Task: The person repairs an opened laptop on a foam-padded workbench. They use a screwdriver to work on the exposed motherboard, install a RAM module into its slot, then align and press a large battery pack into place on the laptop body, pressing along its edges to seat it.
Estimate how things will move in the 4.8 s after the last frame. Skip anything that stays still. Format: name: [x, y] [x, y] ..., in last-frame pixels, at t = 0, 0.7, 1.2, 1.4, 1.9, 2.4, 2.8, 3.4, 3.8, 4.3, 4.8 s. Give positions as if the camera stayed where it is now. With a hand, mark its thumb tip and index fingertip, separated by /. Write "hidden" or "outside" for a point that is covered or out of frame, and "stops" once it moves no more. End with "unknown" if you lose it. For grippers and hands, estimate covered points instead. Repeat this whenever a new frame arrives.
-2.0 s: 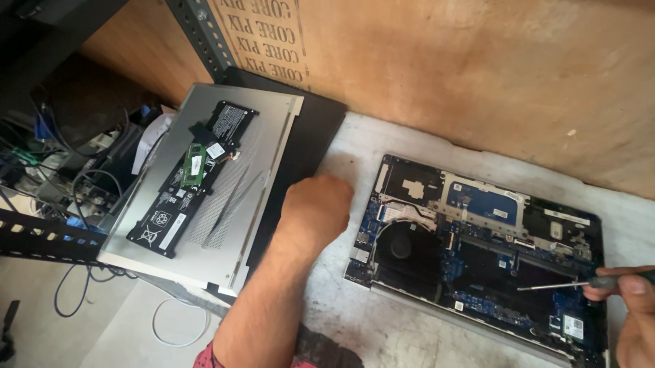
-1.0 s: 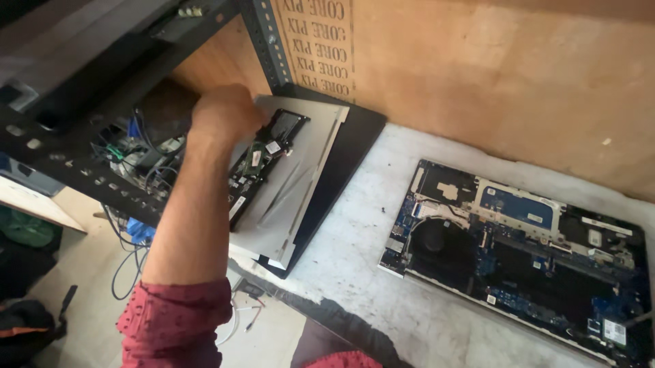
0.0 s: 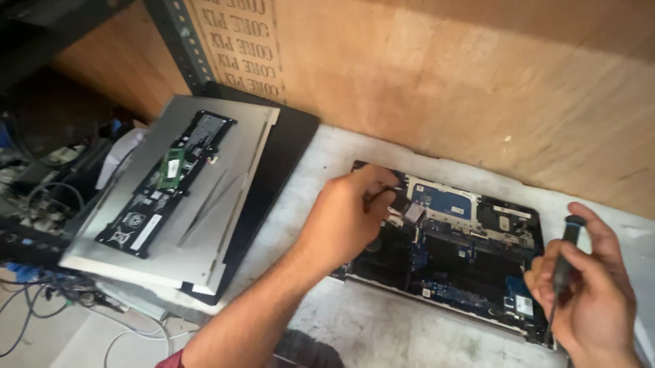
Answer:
dark green-handled screwdriver: [561, 276] [551, 283] [569, 285] [570, 288] [570, 287] [570, 288] [567, 278] [563, 289] [558, 291] [567, 292] [565, 284]
black M.2 SSD with white label: [403, 206] [390, 208] [390, 205] [390, 206] [385, 207] [386, 209] [385, 210] stops
left hand: [390, 194]/[391, 183] [373, 213]/[377, 197] [372, 212]/[384, 191] [375, 211]/[384, 190] [372, 211]/[380, 193] [374, 213]/[381, 194] [373, 213]/[380, 195] [371, 212]/[381, 195] [373, 216]/[378, 182] [308, 189]/[315, 186] [306, 215]/[312, 214]
right hand: [573, 250]/[573, 213] [553, 257]/[546, 227] [571, 257]/[568, 227] [574, 254]/[572, 228] [575, 254]/[573, 227] [576, 254]/[577, 227] [575, 250]/[579, 223] [569, 257]/[565, 233] [565, 258]/[562, 233] [553, 263]/[556, 245] [561, 256]/[566, 237]

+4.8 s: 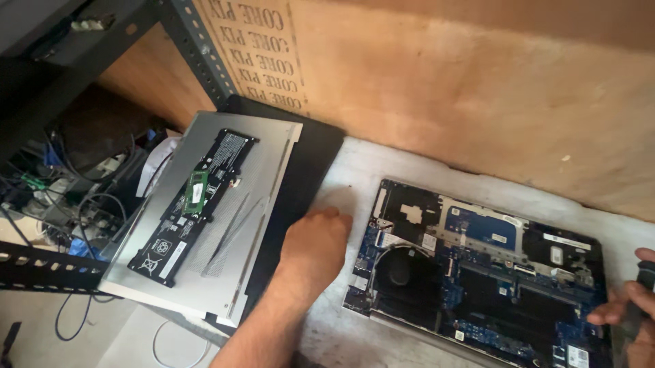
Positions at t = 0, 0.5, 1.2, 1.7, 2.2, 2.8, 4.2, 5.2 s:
dark green-handled screwdriver: [635, 315] [630, 315] [582, 310] outside outside outside [619, 317] [556, 283]
left hand: [333, 237]/[340, 236] [340, 238]/[346, 231] [416, 287]/[423, 305] [439, 303]/[449, 312] [445, 309]/[444, 317] [460, 308]/[456, 312] [430, 313]/[406, 259] [436, 322]/[411, 258]
right hand: [630, 282]/[637, 259] [632, 283]/[642, 260] [618, 332]/outside [537, 362]/[517, 361] outside outside [612, 312]/[625, 321] [551, 280]/[643, 276]

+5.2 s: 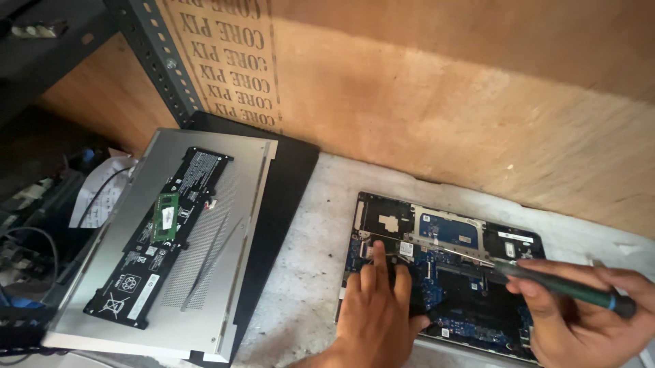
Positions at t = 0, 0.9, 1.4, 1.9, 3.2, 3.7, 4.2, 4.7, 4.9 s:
dark green-handled screwdriver: [530, 275] [454, 218] [401, 209] [394, 213] [392, 219] [386, 217] [387, 218] [392, 217] [386, 219]
right hand: [526, 273]/[595, 261] [441, 220]/[488, 180] [393, 215]/[420, 170] [390, 223]/[408, 181] [378, 226]/[398, 185] [379, 234]/[390, 193] [383, 229]/[397, 184] [384, 230]/[401, 183] [385, 233]/[396, 187]

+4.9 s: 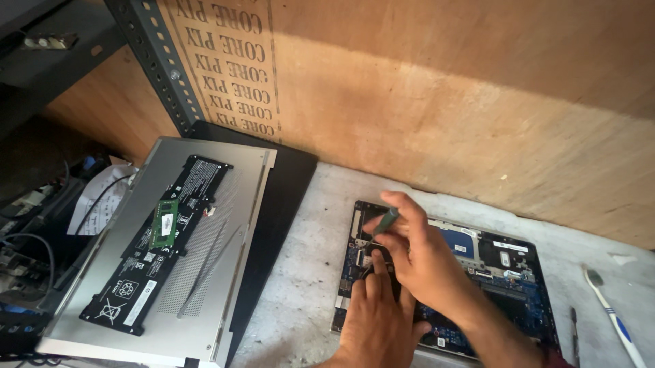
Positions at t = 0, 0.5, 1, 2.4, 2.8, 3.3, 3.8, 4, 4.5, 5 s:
dark green-handled screwdriver: [382, 227] [388, 225] [384, 225] [599, 188] [619, 190] [628, 193] [626, 200] [624, 227] [594, 253] [567, 274]
left hand: [427, 331]/[397, 267] [426, 330]/[399, 265] [427, 331]/[400, 267] [321, 261]/[324, 255] [334, 243]/[322, 240] [323, 210]/[324, 203] [326, 202]/[319, 195] [332, 199]/[322, 188] [403, 233]/[402, 247] [423, 270]/[430, 262]
right hand: [381, 241]/[392, 196] [378, 239]/[395, 193] [380, 239]/[393, 194] [572, 184]/[568, 186] [592, 184]/[584, 190] [595, 189]/[589, 194] [587, 199]/[584, 205] [580, 235]/outside [568, 252]/[651, 230] [540, 274]/[619, 249]

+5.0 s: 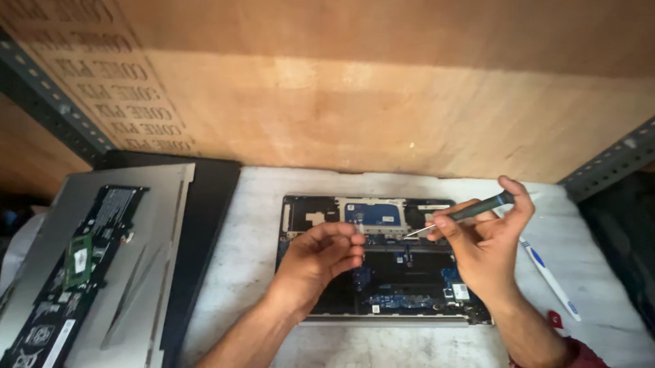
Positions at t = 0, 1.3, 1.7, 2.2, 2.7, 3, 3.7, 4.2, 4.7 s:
left hand: [345, 240]/[352, 232] [281, 212]/[283, 199] [259, 246]/[250, 246] [265, 244]/[250, 249] [252, 229]/[248, 239] [278, 226]/[286, 216] [246, 216]/[250, 219] [259, 271]/[258, 269] [320, 254]/[336, 251]
right hand: [442, 219]/[497, 181] [455, 212]/[506, 180] [453, 212]/[500, 183] [451, 211]/[497, 180] [450, 210]/[498, 179] [451, 212]/[499, 181] [445, 217]/[491, 184] stops

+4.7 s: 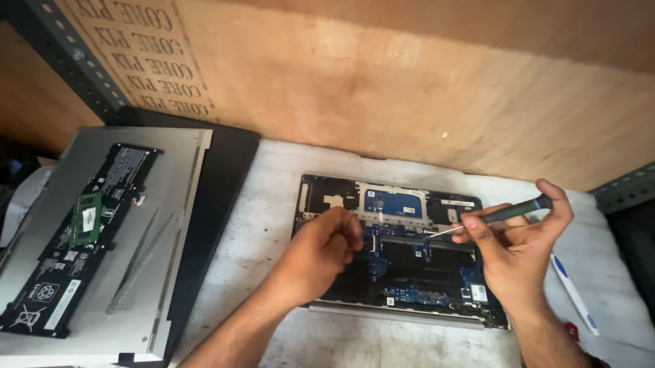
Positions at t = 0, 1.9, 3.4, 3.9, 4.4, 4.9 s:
dark green-handled screwdriver: [491, 217] hidden [468, 251] [460, 263] [474, 256] [466, 265]
green RAM module: [87, 220] hidden [426, 241] [430, 257] [444, 247] [435, 253]
left hand: [338, 242]/[355, 240] [115, 198]/[104, 189] [423, 239]/[419, 225] [414, 230]/[416, 233] [419, 261]/[417, 254] [416, 234]/[411, 237]

